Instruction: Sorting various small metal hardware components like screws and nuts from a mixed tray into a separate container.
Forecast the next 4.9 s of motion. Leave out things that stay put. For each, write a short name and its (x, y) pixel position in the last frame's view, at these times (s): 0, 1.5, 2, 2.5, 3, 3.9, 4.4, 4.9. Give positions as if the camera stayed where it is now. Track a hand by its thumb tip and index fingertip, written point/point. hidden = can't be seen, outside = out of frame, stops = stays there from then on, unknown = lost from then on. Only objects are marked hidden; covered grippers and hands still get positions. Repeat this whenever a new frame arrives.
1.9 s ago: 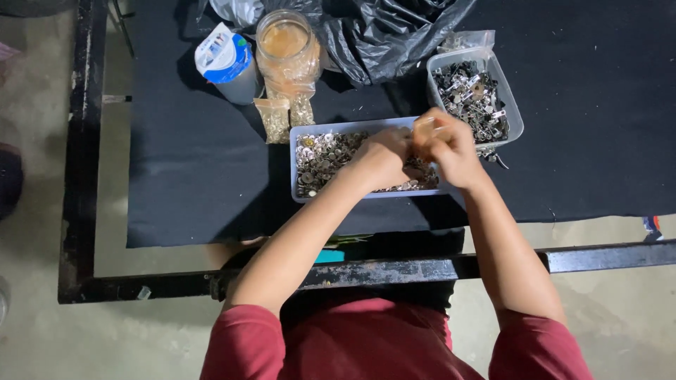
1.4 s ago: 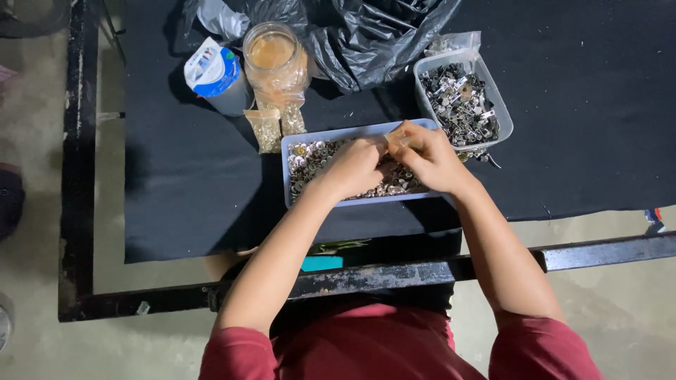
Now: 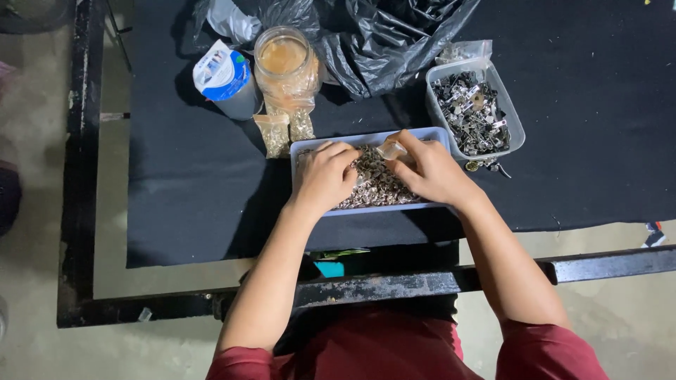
small clear brown-stained plastic bag: (391, 150) (386, 154) (384, 176) (394, 158) (389, 173) (385, 166) (391, 153) (408, 142)
left hand: (350, 167)/(359, 159) (365, 166)/(376, 163) (355, 176)/(362, 155) (366, 171)/(373, 164) (371, 163)/(378, 160) (376, 167)/(379, 165) (362, 157)/(377, 158) (395, 183)/(394, 178)
right hand: (392, 168)/(388, 150) (386, 171)/(386, 155) (381, 195)/(379, 166) (394, 171)/(391, 155) (389, 187)/(383, 167) (380, 181)/(387, 167) (387, 171)/(390, 155) (408, 147)/(407, 147)

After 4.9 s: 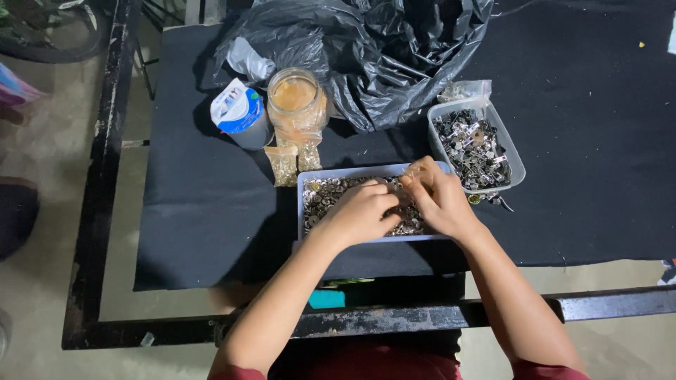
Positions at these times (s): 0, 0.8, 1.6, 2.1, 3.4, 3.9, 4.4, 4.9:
small clear brown-stained plastic bag: (410, 175) (415, 171) (389, 193) (387, 194) (411, 189) (414, 190) (412, 193) (407, 194)
left hand: (397, 214)/(397, 209) (413, 213)/(408, 208) (368, 191)/(379, 186) (361, 182)/(374, 181) (383, 200)/(390, 195) (385, 203)/(392, 199) stops
right hand: (410, 181)/(409, 180) (412, 178)/(412, 183) (391, 211)/(396, 197) (378, 209)/(394, 199) (387, 200)/(388, 195) (390, 207)/(390, 196) stops

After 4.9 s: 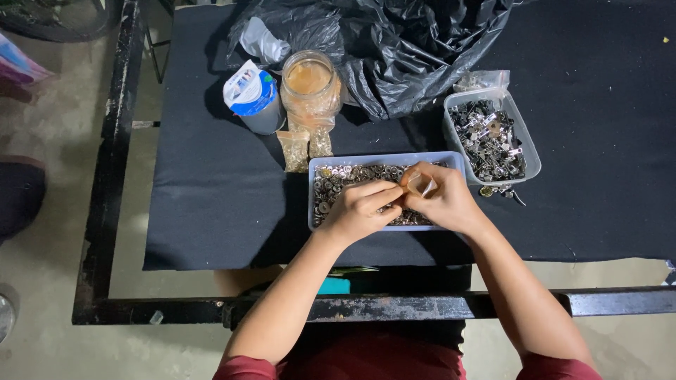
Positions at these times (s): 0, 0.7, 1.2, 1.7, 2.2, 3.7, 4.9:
small clear brown-stained plastic bag: (420, 184) (432, 173) (428, 180) (405, 187) (425, 167) (414, 183) (411, 181)
left hand: (399, 197)/(409, 192) (400, 187)/(397, 180) (398, 189)/(396, 191) (398, 186)/(405, 185) (383, 176)/(388, 175) (380, 183)/(391, 178) (381, 178)/(384, 171)
right hand: (407, 199)/(402, 186) (409, 186)/(406, 174) (399, 186)/(399, 181) (391, 200)/(403, 191) (418, 179)/(409, 165) (404, 194)/(408, 190) (399, 196)/(412, 195)

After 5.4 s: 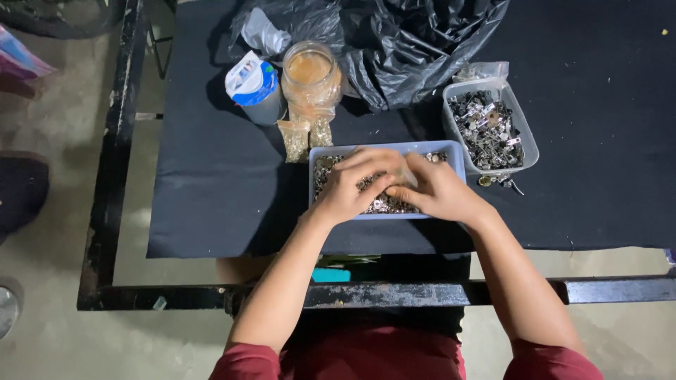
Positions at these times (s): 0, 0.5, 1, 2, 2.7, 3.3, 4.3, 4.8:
small clear brown-stained plastic bag: (402, 172) (387, 163) (360, 149) (369, 162) (375, 177) stops
left hand: (393, 177)/(402, 166) (389, 175)/(391, 148) (357, 155)/(361, 145) (378, 167)/(371, 161) (386, 184)/(382, 172) (393, 191)/(386, 175) (382, 184)/(380, 171) (387, 188)/(384, 171)
right hand: (394, 190)/(409, 182) (390, 193)/(393, 176) (391, 196)/(383, 172) (398, 183)/(392, 174) (398, 180)/(393, 155) (397, 186)/(386, 163) (403, 170)/(399, 162) (395, 178)/(393, 178)

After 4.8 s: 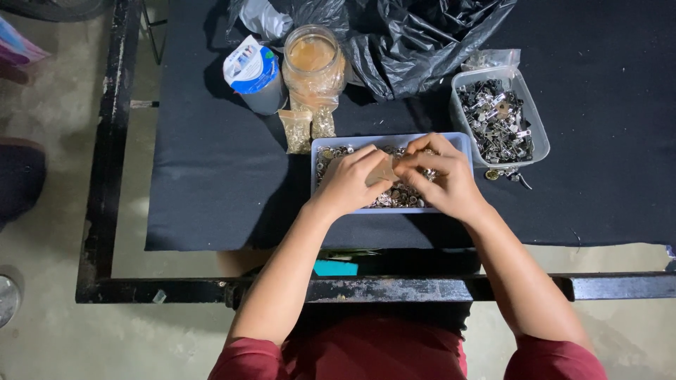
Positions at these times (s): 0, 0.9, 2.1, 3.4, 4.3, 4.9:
small clear brown-stained plastic bag: (381, 170) (377, 161) (372, 157) (374, 158) stops
left hand: (392, 180)/(389, 163) (385, 169)/(382, 154) (381, 164)/(371, 145) (384, 165)/(374, 148) (385, 167)/(375, 154) (384, 172)/(378, 159)
right hand: (400, 170)/(398, 170) (395, 184)/(391, 173) (399, 163)/(396, 156) (411, 155)/(401, 148) (405, 165)/(403, 149) (403, 159)/(407, 143)

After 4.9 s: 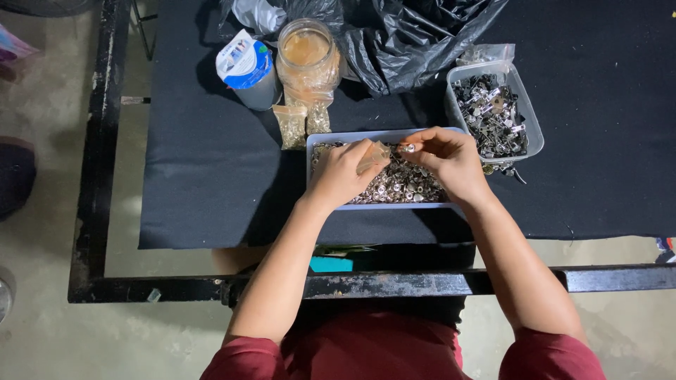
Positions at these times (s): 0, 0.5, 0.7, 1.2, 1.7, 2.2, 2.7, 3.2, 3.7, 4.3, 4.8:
small round silver metal fastener: (410, 148) (409, 147) (409, 147) (392, 158) hidden hidden hidden hidden hidden hidden hidden
left hand: (380, 168)/(373, 154) (380, 167)/(372, 154) (380, 167)/(373, 154) (382, 168)/(379, 155) (385, 174)/(382, 155) (382, 159)/(376, 145) (383, 163)/(373, 141) (378, 156)/(373, 141) (381, 160)/(374, 145) (383, 162)/(376, 150) (384, 164)/(376, 152)
right hand: (399, 154)/(402, 138) (403, 153)/(398, 143) (406, 150)/(400, 136) (396, 163)/(396, 153) (393, 164)/(390, 159) (402, 157)/(399, 147) (389, 180)/(384, 166) (390, 165)/(386, 164) (397, 161)/(390, 148) (400, 160)/(394, 151) (399, 158)/(396, 149)

